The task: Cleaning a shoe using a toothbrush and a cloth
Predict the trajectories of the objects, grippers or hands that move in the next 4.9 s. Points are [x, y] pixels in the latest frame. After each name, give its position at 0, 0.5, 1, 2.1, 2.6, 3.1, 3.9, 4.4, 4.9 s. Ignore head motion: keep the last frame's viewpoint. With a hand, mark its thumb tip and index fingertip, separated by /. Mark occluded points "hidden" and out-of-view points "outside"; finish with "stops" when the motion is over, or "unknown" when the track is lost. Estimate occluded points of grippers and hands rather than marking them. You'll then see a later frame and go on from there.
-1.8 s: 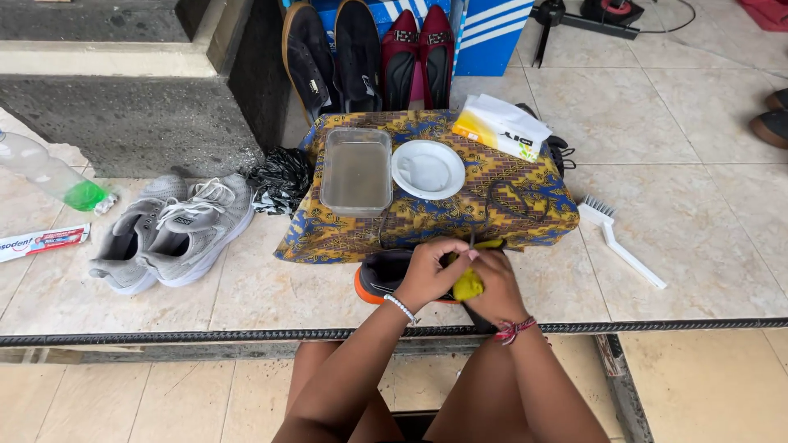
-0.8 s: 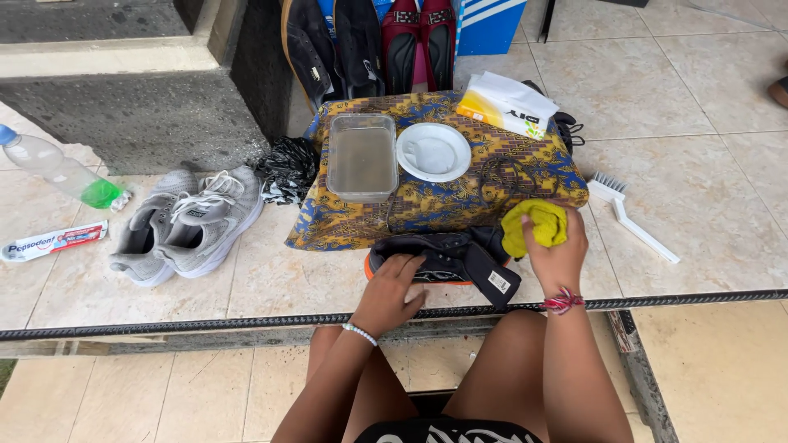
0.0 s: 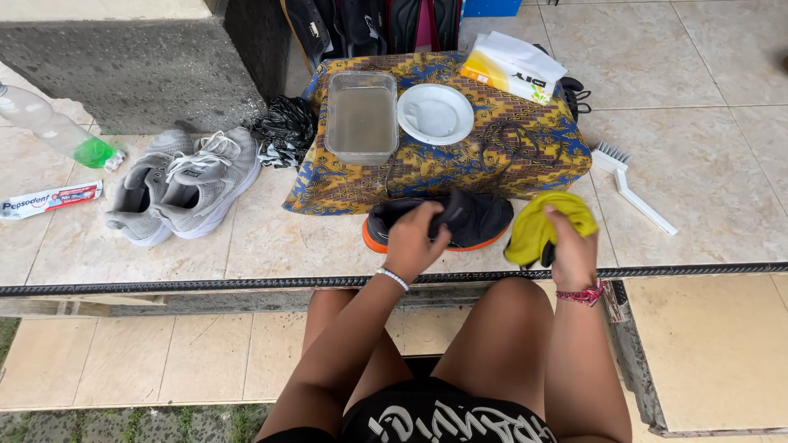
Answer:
yellow cloth: [545, 226] [486, 225] [500, 155] [437, 223] [457, 216] [498, 198] [465, 226] [495, 209] [450, 225]
black shoelace: [517, 149] [517, 149] [510, 107] [515, 128] stops
left hand: [446, 229]/[443, 211] [453, 230]/[426, 209] [431, 221]/[426, 222] [429, 169]/[421, 187] [434, 182]/[438, 162] [454, 237]/[453, 207] [413, 239]/[396, 196] [412, 242]/[395, 198] [417, 237]/[391, 198]
right hand: [545, 205]/[560, 195] [479, 211]/[482, 200] [513, 171]/[510, 134] [439, 223]/[432, 216] [451, 223]/[452, 204] [512, 179]/[520, 179] [465, 208]/[468, 209] [474, 231]/[487, 203] [452, 230]/[467, 211]

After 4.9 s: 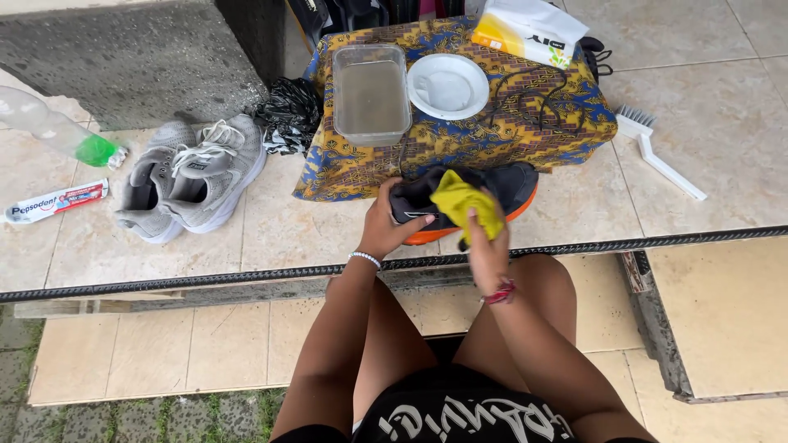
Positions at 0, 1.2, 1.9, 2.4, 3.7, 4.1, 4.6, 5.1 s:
black sneaker with orange sole: [462, 202] [461, 189] [453, 199] [465, 196] [471, 210] [483, 200] [463, 203] [455, 223]
yellow cloth: [465, 206] [413, 209] [510, 191] [423, 221] [530, 182] [459, 198] [521, 188] [518, 206]
left hand: [432, 220]/[402, 180] [404, 197]/[398, 184] [425, 195]/[406, 186] [418, 200]/[404, 184] [438, 240]/[452, 224] [437, 234]/[445, 229] [417, 228]/[437, 210] [409, 200]/[403, 205]
right hand: [468, 210]/[482, 190] [386, 243]/[392, 210] [520, 203]/[513, 183] [419, 247]/[414, 223] [512, 184]/[528, 176] [445, 211]/[443, 201] [516, 178]/[536, 172] [518, 203]/[533, 190]

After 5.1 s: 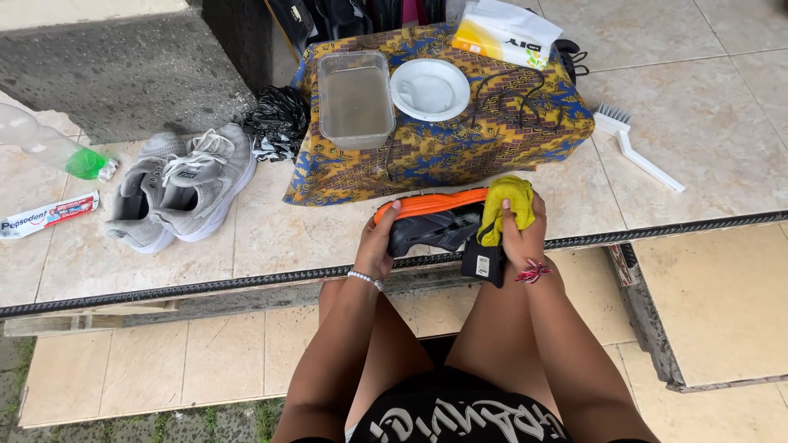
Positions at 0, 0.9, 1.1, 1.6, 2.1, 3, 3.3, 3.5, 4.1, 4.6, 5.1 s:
black sneaker with orange sole: [446, 223] [438, 226] [457, 218] [446, 208] [469, 209] [462, 216] [460, 220] [456, 228] [453, 214] stops
yellow cloth: [507, 206] [486, 212] [551, 192] [485, 200] [412, 198] [434, 214] [450, 211] [491, 199] [505, 194] [500, 205] [487, 216]
left hand: [400, 203]/[395, 208] [429, 243]/[401, 199] [430, 250]/[395, 188] [420, 234]/[401, 175] [446, 227]/[421, 170] [436, 249]/[412, 204] [432, 252]/[413, 204] [436, 252]/[415, 197] [422, 250]/[399, 202] [420, 247]/[397, 199] [426, 250]/[405, 202]
right hand: [506, 202]/[521, 190] [506, 183]/[507, 178] [534, 182]/[542, 189] [463, 206]/[477, 192] [377, 234]/[386, 208] [469, 240]/[452, 219] [479, 215]/[477, 205] [531, 195]/[557, 183] [495, 206]/[496, 194] [481, 229]/[480, 215] [459, 237]/[455, 226]

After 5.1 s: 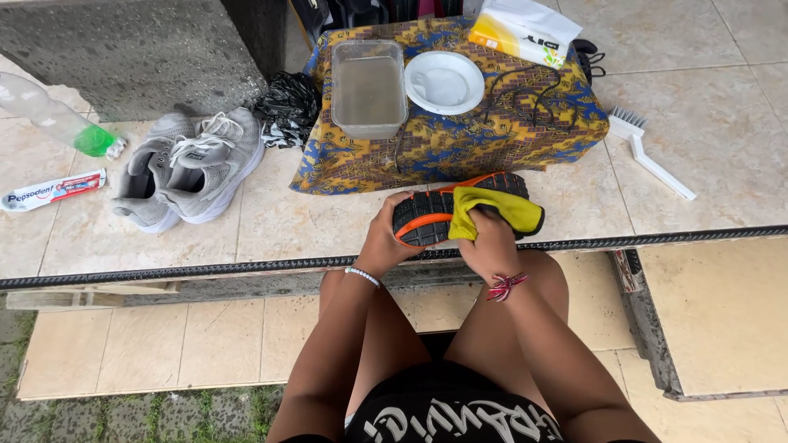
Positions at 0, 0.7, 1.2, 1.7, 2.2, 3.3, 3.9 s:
black sneaker with orange sole: [456, 209] [461, 210] [459, 207] [475, 202] [469, 205] [453, 202] [441, 207]
yellow cloth: [494, 212] [472, 216] [489, 207] [444, 212] [486, 209] [514, 202] [502, 188]
left hand: [431, 243]/[412, 193] [434, 242]/[416, 192] [433, 241]/[413, 190] [439, 238]/[417, 190] [440, 243]/[416, 193] [418, 234]/[399, 188] [412, 244]/[375, 177]
right hand: [464, 231]/[460, 220] [458, 246]/[458, 234] [474, 234]/[475, 218] [434, 249]/[430, 242] [489, 243]/[488, 235] [512, 216]/[518, 210] [498, 201]/[499, 191]

